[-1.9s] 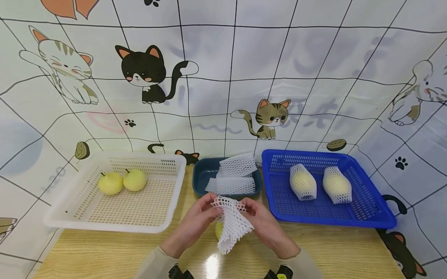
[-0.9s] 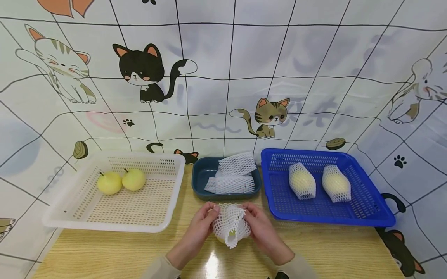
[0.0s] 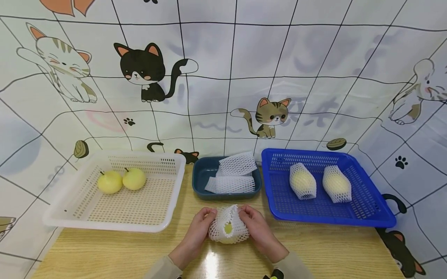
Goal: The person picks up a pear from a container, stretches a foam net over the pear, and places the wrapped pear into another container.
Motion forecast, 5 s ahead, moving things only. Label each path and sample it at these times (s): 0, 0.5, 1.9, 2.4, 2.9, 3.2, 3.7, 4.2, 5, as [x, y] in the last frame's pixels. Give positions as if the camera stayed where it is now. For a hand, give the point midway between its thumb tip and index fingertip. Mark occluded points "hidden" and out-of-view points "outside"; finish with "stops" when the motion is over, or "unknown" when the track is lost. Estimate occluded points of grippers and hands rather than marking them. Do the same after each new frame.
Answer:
yellow pear: [228, 230] [228, 230] [229, 231] [229, 231] [229, 233] [229, 232] [228, 231] [229, 232] [224, 216]
white foam net: [228, 226] [228, 227] [229, 229] [230, 229] [230, 231] [229, 230] [228, 229] [229, 229] [224, 216]
left hand: [219, 212] [218, 214] [219, 222] [219, 223] [220, 223] [218, 223] [230, 224] [233, 232] [228, 208]
right hand: [238, 212] [239, 215] [242, 221] [245, 220] [242, 223] [245, 223] [238, 225] [234, 234] [240, 221]

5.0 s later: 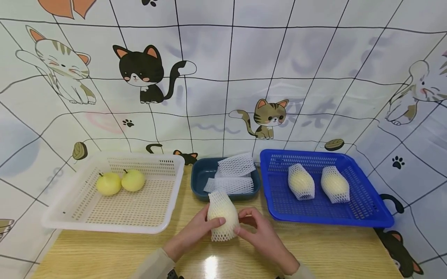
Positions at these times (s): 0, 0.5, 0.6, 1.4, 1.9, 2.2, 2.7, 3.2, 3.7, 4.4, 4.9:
yellow pear: [223, 216] [224, 211] [223, 211] [223, 212] [225, 212] [229, 211] [240, 213] [276, 198] [294, 174] [281, 175] [279, 182]
white foam net: [223, 216] [224, 212] [223, 212] [224, 213] [225, 213] [229, 212] [240, 214] [276, 198] [294, 175] [281, 175] [279, 182]
left hand: [226, 209] [224, 205] [224, 205] [222, 202] [224, 202] [228, 204] [232, 208] [258, 223] unknown
right hand: [239, 222] [238, 220] [237, 221] [241, 217] [240, 204] [243, 202] [247, 202] [282, 185] [297, 165] [283, 165] [279, 172]

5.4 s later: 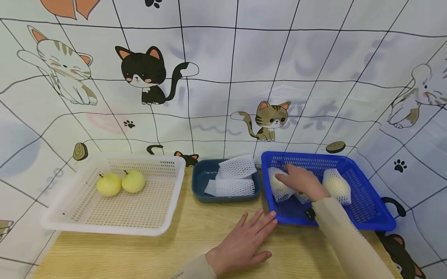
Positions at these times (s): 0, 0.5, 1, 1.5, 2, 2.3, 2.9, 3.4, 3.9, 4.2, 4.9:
yellow pear: [133, 181] [133, 181] [133, 181] [133, 181] [133, 181] [133, 181] [133, 181] [132, 182] [133, 182] [134, 180] [142, 170]
left hand: [278, 238] [271, 231] [220, 202] [184, 187] [147, 169] [136, 160] [139, 171] [144, 180] [142, 183] [144, 180] [147, 166]
right hand: [284, 173] [285, 178] [273, 187] [234, 212] [190, 230] [176, 232] [172, 234] [173, 235] unknown

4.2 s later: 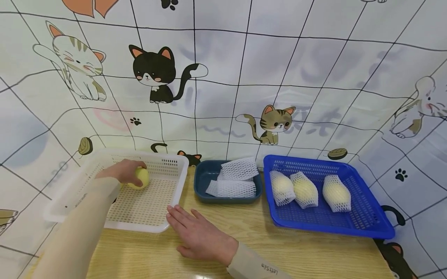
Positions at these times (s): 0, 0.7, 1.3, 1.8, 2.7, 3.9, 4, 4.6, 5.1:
yellow pear: [138, 177] [147, 167] [181, 178] [216, 208] [226, 220] [225, 230] stops
left hand: [147, 178] [152, 164] [188, 179] [221, 210] [229, 219] [225, 219] [222, 213] [218, 207] [216, 207]

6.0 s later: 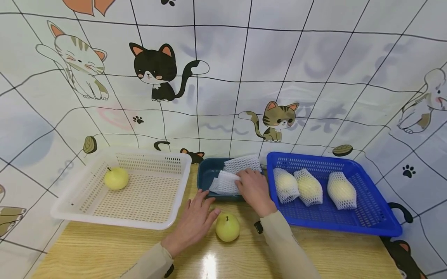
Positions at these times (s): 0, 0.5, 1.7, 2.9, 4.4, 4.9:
white foam net: [235, 184] [234, 182] [239, 206] [238, 219] [230, 221] [233, 220]
left hand: [219, 205] [217, 200] [224, 200] [229, 208] [223, 198] [222, 202]
right hand: [239, 178] [240, 179] [242, 199] [239, 197] [244, 206] [246, 208]

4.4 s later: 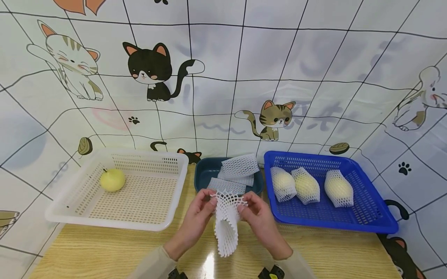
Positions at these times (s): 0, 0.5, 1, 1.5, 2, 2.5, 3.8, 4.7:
left hand: [220, 198] [219, 202] [219, 208] [216, 212] [218, 209] [217, 210] [217, 216] [217, 219]
right hand: [242, 206] [243, 208] [240, 209] [238, 211] [240, 210] [241, 210] [243, 213] [246, 217]

